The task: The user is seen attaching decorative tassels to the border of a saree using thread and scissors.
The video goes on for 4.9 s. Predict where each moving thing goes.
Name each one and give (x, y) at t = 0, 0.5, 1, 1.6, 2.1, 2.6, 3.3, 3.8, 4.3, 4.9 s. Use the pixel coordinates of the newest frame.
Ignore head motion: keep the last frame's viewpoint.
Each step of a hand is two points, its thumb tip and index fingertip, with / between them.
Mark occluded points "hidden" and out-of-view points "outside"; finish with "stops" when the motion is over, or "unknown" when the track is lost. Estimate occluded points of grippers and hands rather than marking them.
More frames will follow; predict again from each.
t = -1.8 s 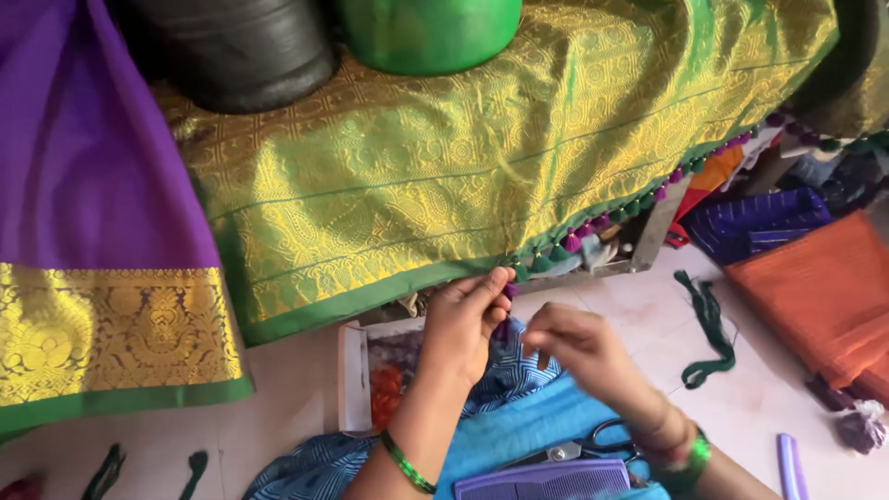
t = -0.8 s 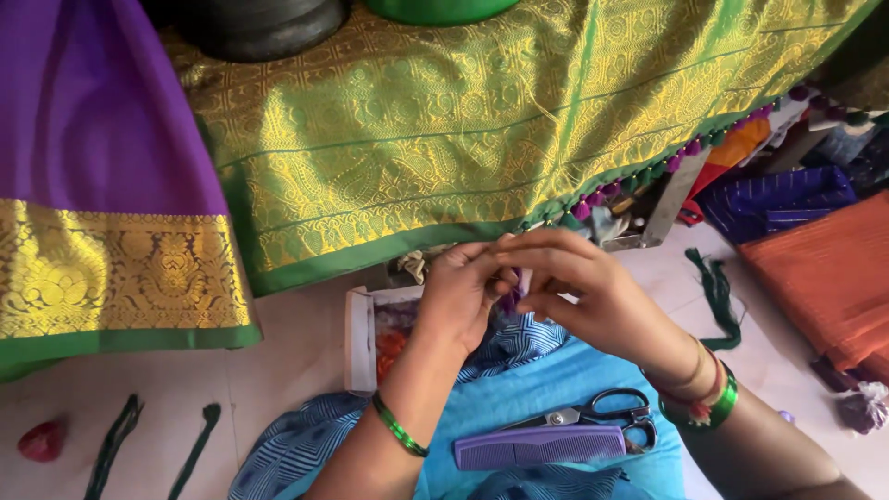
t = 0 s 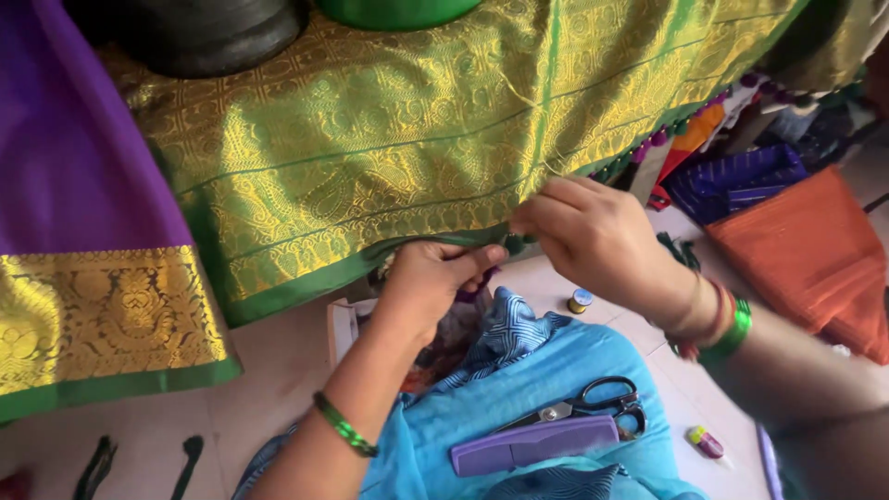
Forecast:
purple tassel thread bundle: (479, 283) (479, 284) (481, 285) (484, 287) (473, 260) (469, 266) (473, 265) (460, 262) (481, 264) (489, 274)
thin gold thread: (480, 259) (461, 211) (439, 156) (491, 237) (456, 153) (454, 173) (456, 170) hidden hidden (466, 245)
left hand: (502, 256)/(494, 266) (478, 254)/(483, 258) (475, 253)/(476, 229) (483, 257)/(487, 253) (490, 252)/(485, 243) (491, 262)/(490, 262) (487, 263)/(484, 259) (479, 255)/(474, 251) (489, 269)/(472, 267) (454, 249)/(447, 249)
right hand: (536, 230)/(523, 224) (469, 249)/(451, 234) (479, 217)/(463, 211) (525, 248)/(520, 238) (489, 252)/(473, 231) (496, 230)/(480, 216) (503, 255)/(480, 248) (500, 228)/(498, 220) (493, 247)/(486, 249) (487, 248)/(485, 250)

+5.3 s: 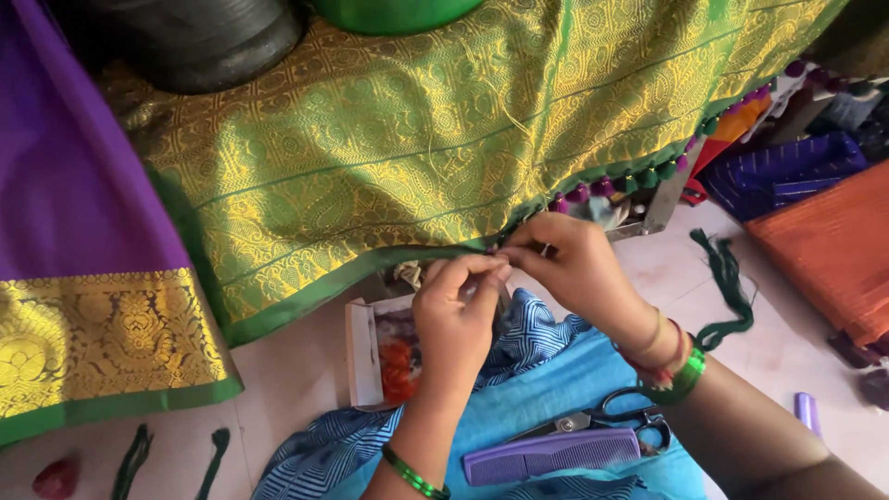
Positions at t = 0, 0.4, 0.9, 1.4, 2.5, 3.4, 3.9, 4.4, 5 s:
purple tassel thread bundle: (501, 285) (499, 284) (498, 291) (511, 293) (498, 277) (513, 289) (473, 279) (512, 289) (497, 285)
left hand: (502, 269)/(497, 260) (496, 268)/(496, 267) (490, 265)/(487, 262) (501, 287)/(501, 282) (479, 251)/(472, 258) (504, 257)/(505, 258) (498, 264)/(491, 262) (474, 249)/(471, 254) (489, 287)/(490, 283)
right hand: (509, 254)/(511, 245) (524, 247)/(513, 235) (499, 258)/(493, 246) (512, 236)/(509, 230) (538, 264)/(507, 258) (523, 256)/(522, 221) (520, 257)/(507, 248) (532, 245)/(539, 244) (520, 339)/(510, 333)

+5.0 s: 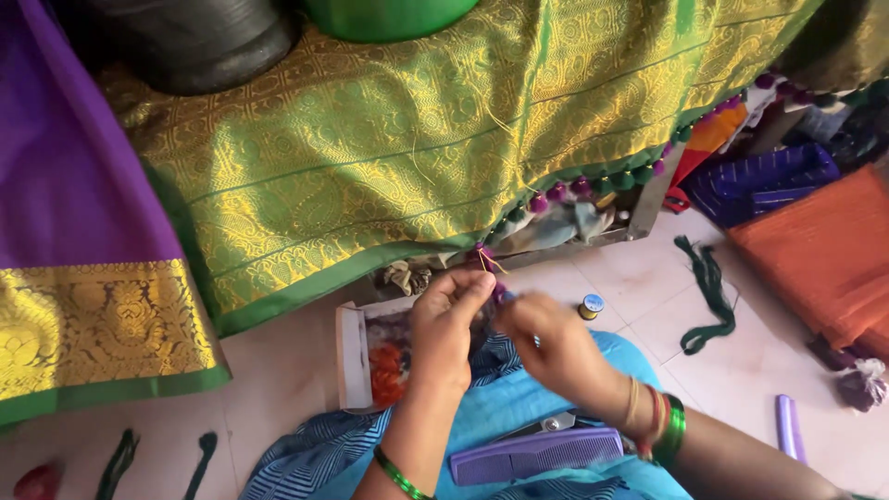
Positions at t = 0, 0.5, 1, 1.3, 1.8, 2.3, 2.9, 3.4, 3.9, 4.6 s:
black-handled scissors: (563, 422) (563, 422) (582, 476) (588, 487) (653, 434) (629, 383) (623, 327) (621, 298) (587, 288) outside
purple tassel thread bundle: (495, 281) (468, 270) (474, 302) (472, 285) (464, 289) (478, 288) (472, 271) (476, 280) (475, 282) (455, 307)
thin gold thread: (489, 262) (474, 263) (470, 257) (464, 251) (464, 251) (461, 253) hidden hidden hidden hidden
left hand: (486, 282)/(487, 278) (465, 271)/(467, 275) (475, 276)/(472, 275) (465, 261)/(456, 268) (458, 264)/(455, 268) (446, 268)/(442, 271) (470, 237)/(476, 242) (473, 260)/(485, 255) (471, 261)/(484, 259) (444, 282)/(459, 281)
right hand: (516, 333)/(506, 327) outside/(619, 496) (651, 484)/(614, 458) (639, 480)/(626, 469) (690, 427)/(654, 398) (651, 403)/(666, 383) (654, 368)/(662, 330) (645, 324)/(639, 263) (613, 300)/(620, 245) (615, 449)/(601, 452)

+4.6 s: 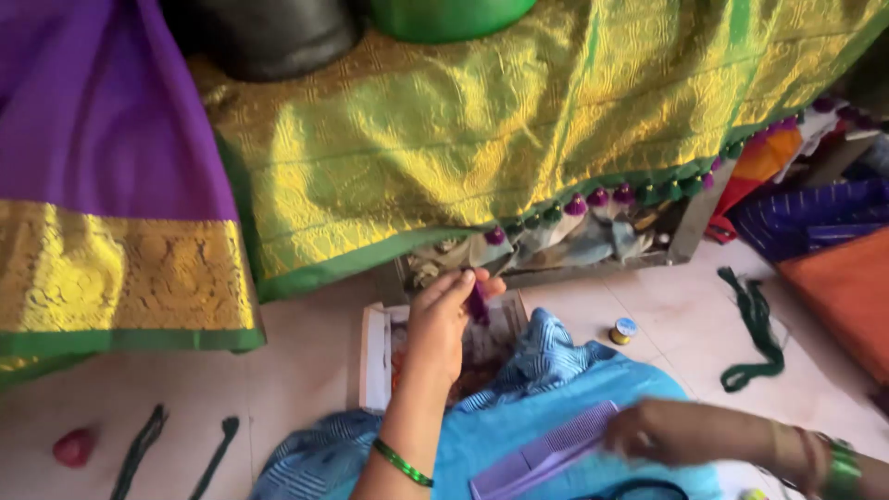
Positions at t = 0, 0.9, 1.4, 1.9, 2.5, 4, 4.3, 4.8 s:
black-handled scissors: (632, 490) (632, 490) (632, 490) (632, 490) (632, 490) (585, 495) outside (695, 344)
purple tassel thread bundle: (476, 301) (520, 350) (611, 314) (554, 309) (539, 292) (499, 313) (505, 327) (484, 314)
left hand: (467, 276)/(482, 276) (522, 350)/(505, 309) (513, 232)/(488, 235) (471, 250)/(473, 252) (487, 257)/(498, 264) (487, 232)/(499, 259) (524, 233)/(511, 260) (537, 241)/(495, 267)
right hand: (635, 458)/(621, 460) (511, 336)/(512, 327) (633, 276)/(633, 273) (548, 286)/(544, 282) (518, 259)/(509, 269) outside/(609, 488) outside/(653, 496) (768, 396)/(750, 380)

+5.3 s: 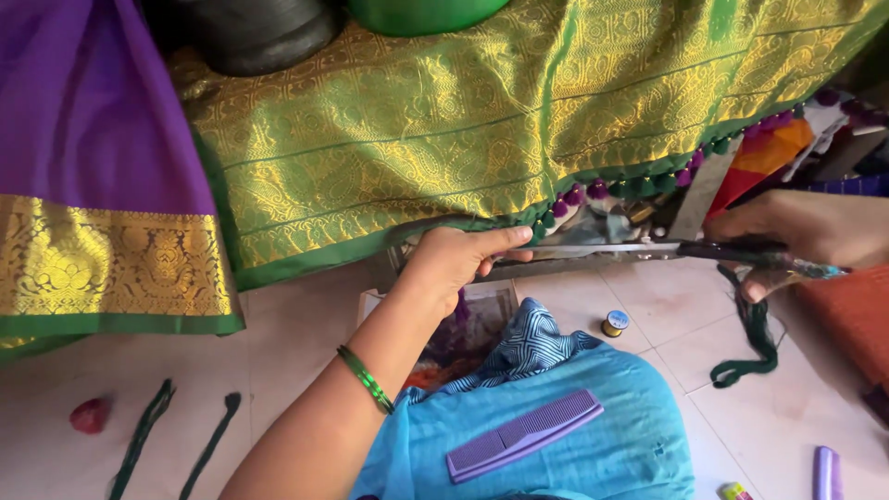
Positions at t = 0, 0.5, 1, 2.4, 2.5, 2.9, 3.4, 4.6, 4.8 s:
black-handled scissors: (674, 250) (658, 245) (697, 255) (603, 462) stops
purple tassel thread bundle: (460, 308) (456, 309) (472, 288) (475, 297) (473, 293) (464, 274) (480, 267) (491, 263) (503, 264)
left hand: (524, 237)/(513, 254) (515, 237)/(507, 249) (517, 226)/(502, 250) (456, 219)/(476, 240) (463, 221)/(479, 250) (467, 230)/(482, 248) (474, 225)/(490, 257) (483, 235)/(507, 250) (487, 236)/(507, 252)
right hand: (744, 302)/(743, 269) (727, 297)/(726, 257) (771, 313)/(744, 272) (625, 424)/(588, 414) (562, 332)/(548, 310) (487, 237)/(482, 224) (492, 235)/(485, 225) (513, 227)/(523, 224) (542, 196)/(540, 203)

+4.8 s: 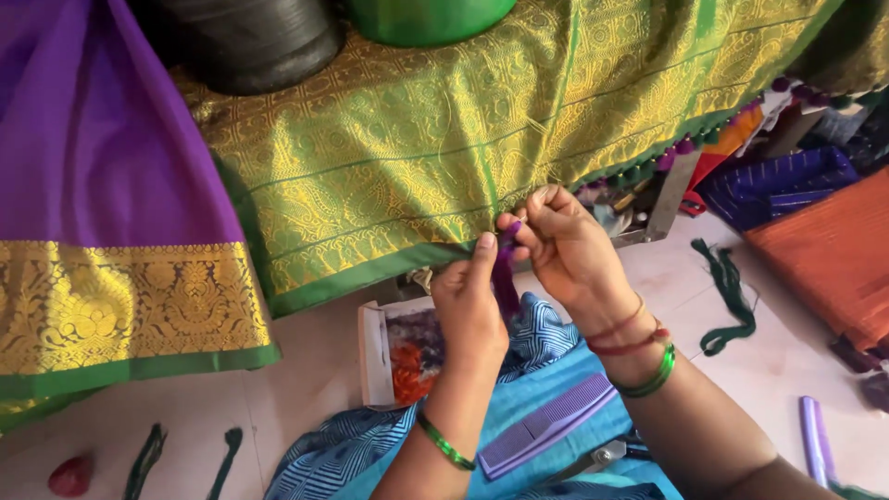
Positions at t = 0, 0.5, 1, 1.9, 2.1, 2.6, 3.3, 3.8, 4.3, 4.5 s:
wide purple comb: (547, 426) (547, 426) (547, 426) (547, 426) (547, 426) (547, 426) (547, 426) (547, 426) (559, 406) (587, 317)
purple tassel thread bundle: (506, 267) (498, 264) (521, 210) (497, 275) (499, 274) (511, 278) (508, 283) (504, 309) (504, 277) (501, 283)
purple saree with gold border: (114, 206) (114, 206) (114, 206) (114, 206) (114, 206) outside (171, 96) stops
left hand: (486, 240)/(507, 255) (487, 230)/(505, 229) (482, 235)/(503, 246) (494, 271)/(512, 271) (496, 273)/(508, 272) (192, 227)/(140, 162) (431, 317)/(427, 300) (490, 287)/(479, 304) (502, 241)/(499, 250) (495, 253)/(493, 264)
right hand: (538, 196)/(537, 203) (532, 206)/(540, 204) (594, 138)/(608, 140) (571, 302)/(536, 291) (529, 238)/(506, 255) (498, 243)/(496, 269) (509, 260)/(498, 277) (517, 332)/(512, 341) (562, 424)/(540, 406) (587, 340)/(556, 328)

